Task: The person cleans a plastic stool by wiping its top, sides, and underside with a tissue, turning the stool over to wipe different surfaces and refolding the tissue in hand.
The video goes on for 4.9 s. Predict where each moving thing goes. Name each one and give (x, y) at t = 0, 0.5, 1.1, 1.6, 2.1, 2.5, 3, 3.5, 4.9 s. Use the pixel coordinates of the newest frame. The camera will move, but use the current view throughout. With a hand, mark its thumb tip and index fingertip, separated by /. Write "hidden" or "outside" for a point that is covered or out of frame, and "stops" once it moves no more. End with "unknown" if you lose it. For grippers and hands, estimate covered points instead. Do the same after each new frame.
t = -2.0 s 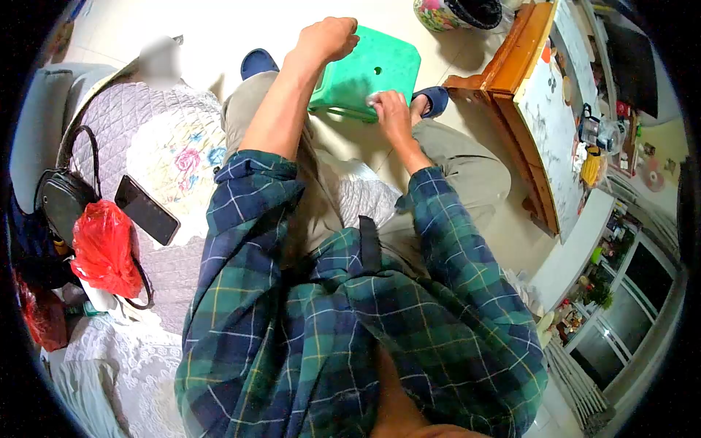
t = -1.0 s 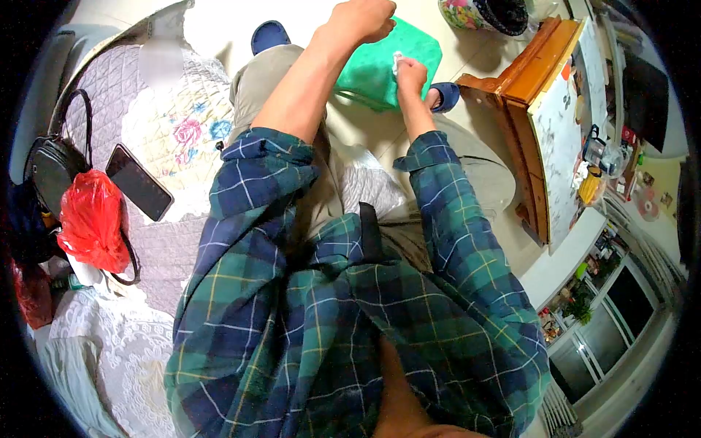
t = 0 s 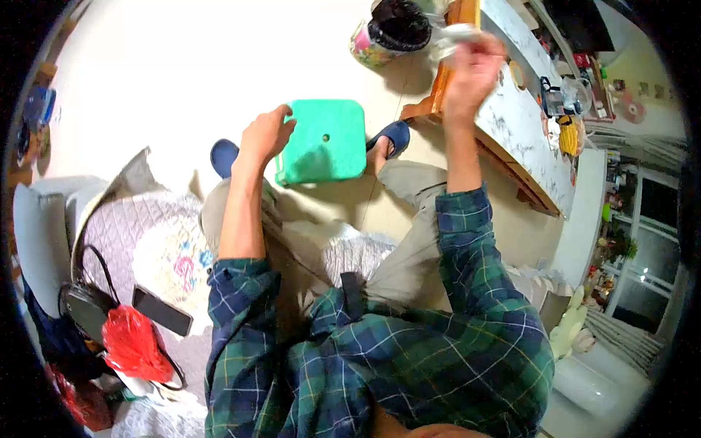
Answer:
white tissue sheet: hidden (559, 144) (559, 144) (552, 150) (488, 249) (335, 313) (318, 296) (369, 307) (367, 320)
left hand: (291, 123)/(286, 115) (303, 123)/(304, 114) (477, 213)/(483, 206) (481, 211)/(490, 204) (469, 255)/(502, 242) (325, 304)/(327, 286) (286, 280)/(286, 269) (380, 306)/(367, 281) (350, 324)/(343, 307)
right hand: (452, 46)/(465, 38) (505, 115)/(514, 106) (543, 142)/(551, 138) (545, 155)/(547, 151) (509, 266)/(496, 236) (370, 309)/(371, 290) (358, 274)/(347, 258) (368, 274)/(376, 261) (346, 286)/(332, 259)

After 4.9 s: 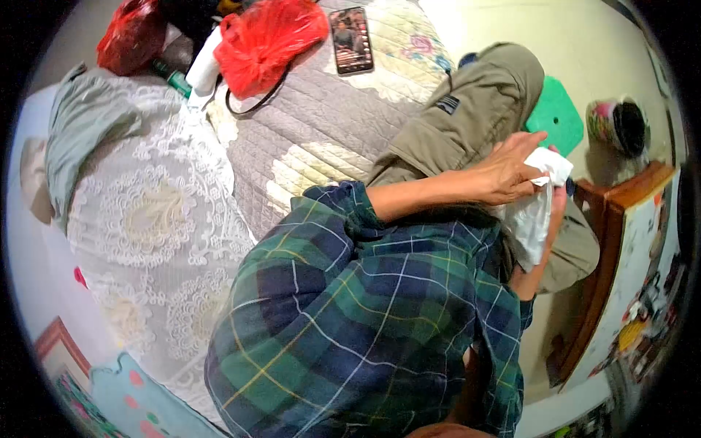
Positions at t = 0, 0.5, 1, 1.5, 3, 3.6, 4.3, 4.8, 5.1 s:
white tissue sheet: (532, 214) (491, 180) (596, 302) hidden hidden hidden (587, 209) (561, 182) (556, 173)
small white tissue piece: (550, 166) (502, 134) (225, 85) (213, 104) stops
left hand: (540, 192)/(541, 178) (486, 155)/(488, 148) (231, 99)/(230, 86) (283, 70)/(278, 55) (474, 168)/(482, 160) (475, 167)/(483, 157) (522, 172)/(541, 165) (550, 173)/(547, 170) (550, 165)/(553, 157)
right hand: (550, 171)/(550, 151) (522, 174)/(510, 148) (602, 250)/(601, 227) (599, 297)/(604, 273) (613, 324)/(626, 300) (616, 332)/(631, 308) (602, 221)/(597, 206) (562, 190)/(570, 180) (576, 193)/(568, 182)

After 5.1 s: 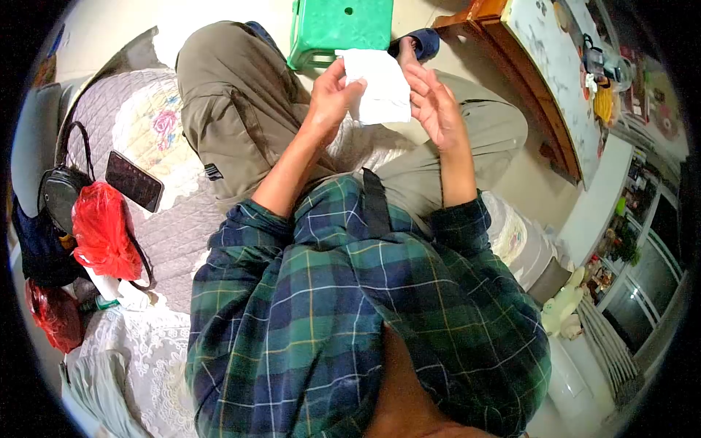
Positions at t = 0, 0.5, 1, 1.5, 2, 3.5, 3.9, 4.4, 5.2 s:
green plastic stool: (343, 26) (343, 26) (343, 26) (335, 12) (329, 11) (343, 18) stops
white tissue sheet: (377, 87) (388, 94) (409, 58) (347, 20) outside outside (334, 40) outside (401, 27)
left hand: (365, 82)/(365, 66) (358, 85)/(371, 81) (340, 48)/(332, 33) (314, 44)/(294, 36) (311, 44)/(292, 36) (321, 47)/(322, 53) (304, 49)/(311, 52) (328, 41)/(309, 31) (329, 42)/(310, 34)
right hand: (423, 77)/(410, 67) (413, 87)/(406, 77) (417, 53)/(419, 49) (337, 49)/(333, 22) (302, 3)/outside (304, 29)/(307, 14) (340, 71)/(323, 50) (324, 13)/outside (398, 20)/(402, 28)

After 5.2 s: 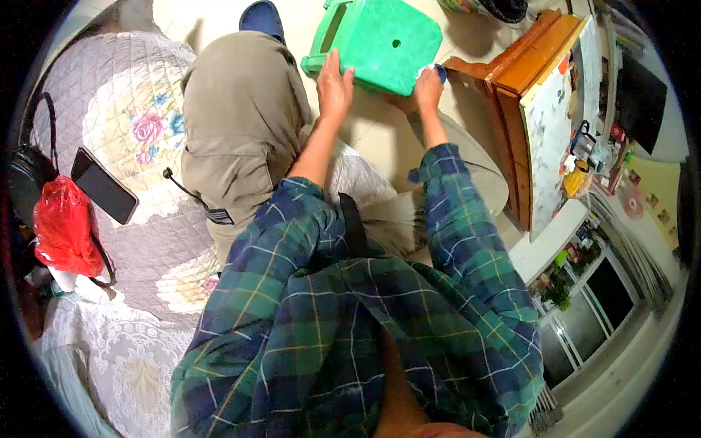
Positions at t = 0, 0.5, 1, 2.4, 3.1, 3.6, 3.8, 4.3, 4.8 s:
green plastic stool: (378, 44) (379, 47) (380, 68) stops
white tissue sheet: (425, 72) (382, 86) (386, 115) (412, 190) (448, 154) (445, 148) stops
left hand: (351, 69)/(334, 52) (347, 66)/(333, 48) (366, 72)/(365, 81) (392, 185)/(399, 171) outside outside outside outside outside
right hand: (426, 66)/(424, 72) (389, 78)/(391, 72) (409, 121)/(397, 103) (429, 196)/(422, 168) (458, 172)/(454, 159) (453, 166)/(449, 154) stops

